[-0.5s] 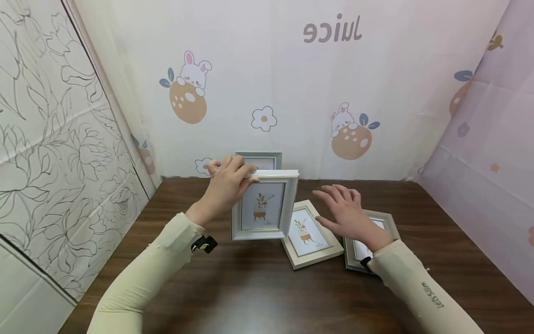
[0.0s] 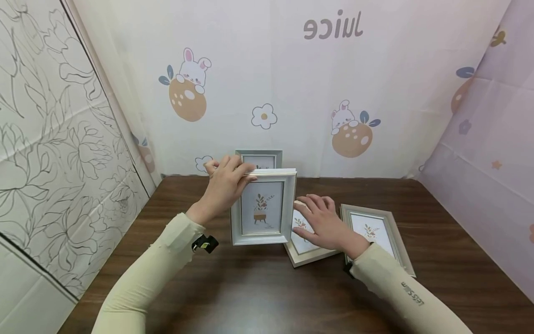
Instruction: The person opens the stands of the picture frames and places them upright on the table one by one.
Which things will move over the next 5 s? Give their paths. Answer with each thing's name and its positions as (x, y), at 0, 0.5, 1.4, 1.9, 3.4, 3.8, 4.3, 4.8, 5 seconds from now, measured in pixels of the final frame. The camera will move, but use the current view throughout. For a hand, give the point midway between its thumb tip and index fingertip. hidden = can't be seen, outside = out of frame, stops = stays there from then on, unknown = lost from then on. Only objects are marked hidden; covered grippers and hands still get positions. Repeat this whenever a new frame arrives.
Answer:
white picture frame: (262, 207) (256, 206) (219, 207) (208, 214) (204, 216) stops
left hand: (263, 175) (256, 174) (218, 175) (205, 180) (197, 181) (204, 175) (244, 182) (283, 196) (291, 200)
right hand: (301, 217) (292, 217) (254, 218) (243, 224) (249, 224) (273, 218) (297, 214) (313, 209) (317, 208)

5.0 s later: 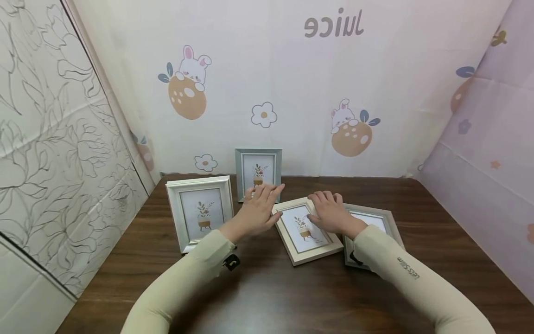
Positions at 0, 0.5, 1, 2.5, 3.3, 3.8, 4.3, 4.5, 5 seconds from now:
cream picture frame: (305, 229) (305, 229) (305, 229) (307, 227) (306, 222) (306, 223) (304, 222) (304, 222) (297, 221)
left hand: (291, 199) (296, 195) (301, 199) (297, 198) (301, 190) (303, 191) (306, 191) stops
right hand: (316, 207) (324, 205) (330, 202) (336, 202) (346, 199) (348, 200) (355, 199) (358, 198) (359, 201)

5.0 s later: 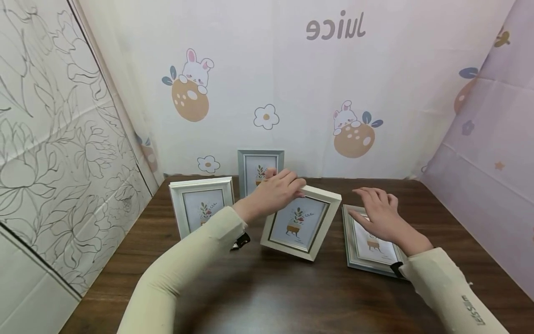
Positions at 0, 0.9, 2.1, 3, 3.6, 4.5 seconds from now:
cream picture frame: (299, 222) (297, 210) (302, 217) (307, 221) stops
left hand: (312, 192) (304, 194) (294, 202) (297, 210) stops
right hand: (361, 202) (362, 205) (341, 209) (321, 205) (327, 204) (330, 202)

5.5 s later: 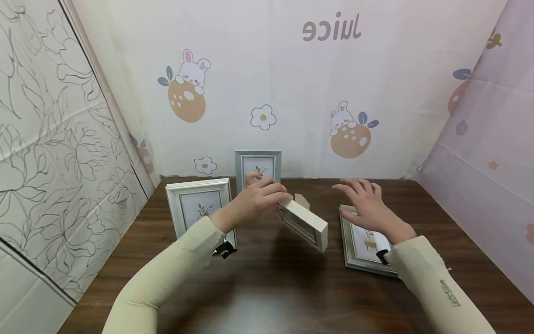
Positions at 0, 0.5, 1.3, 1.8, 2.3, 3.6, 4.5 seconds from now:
cream picture frame: (300, 223) (292, 215) (285, 213) (285, 213) (284, 210) (279, 207) (279, 208)
left hand: (296, 203) (297, 193) (293, 184) (294, 183) (291, 180) stops
right hand: (346, 198) (351, 201) (336, 210) (321, 212) (315, 208) stops

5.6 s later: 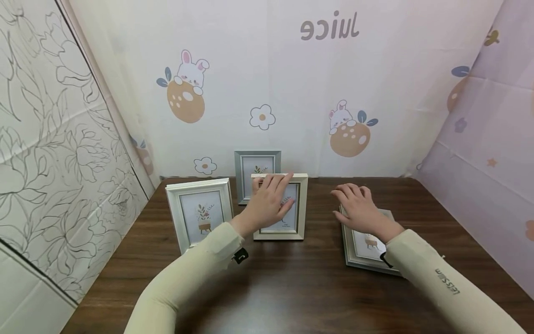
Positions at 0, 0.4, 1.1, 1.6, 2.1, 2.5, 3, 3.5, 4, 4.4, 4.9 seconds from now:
gray-taupe picture frame: (373, 239) (373, 239) (373, 239) (372, 239) (375, 236) (376, 231) (375, 227) (370, 226) (372, 226) (371, 219) (358, 197)
left hand: (302, 188) (313, 206) (323, 228) (322, 229) (316, 218) (311, 206) (303, 191) (302, 188) (303, 184) stops
right hand: (342, 203) (357, 204) (381, 210) (380, 211) (384, 208) (389, 204) (388, 194) (388, 192) (381, 187) (377, 185) (375, 182)

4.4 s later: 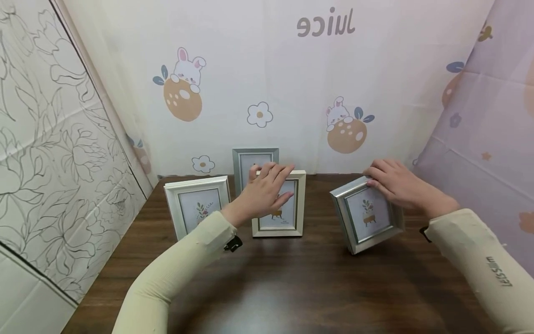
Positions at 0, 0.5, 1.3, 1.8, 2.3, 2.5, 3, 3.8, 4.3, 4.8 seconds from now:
gray-taupe picture frame: (369, 213) (357, 192) (351, 153) (334, 154) (323, 164) (321, 168) (319, 168) (318, 168) (324, 164) (338, 156)
left hand: (302, 181) (305, 182) (301, 170) (299, 154) (302, 154) (301, 157) (298, 154) (297, 144) (302, 140) (316, 154)
right hand: (374, 180) (373, 177) (381, 164) (371, 169) (360, 180) (359, 185) (361, 184) (359, 183) (363, 180) (368, 165)

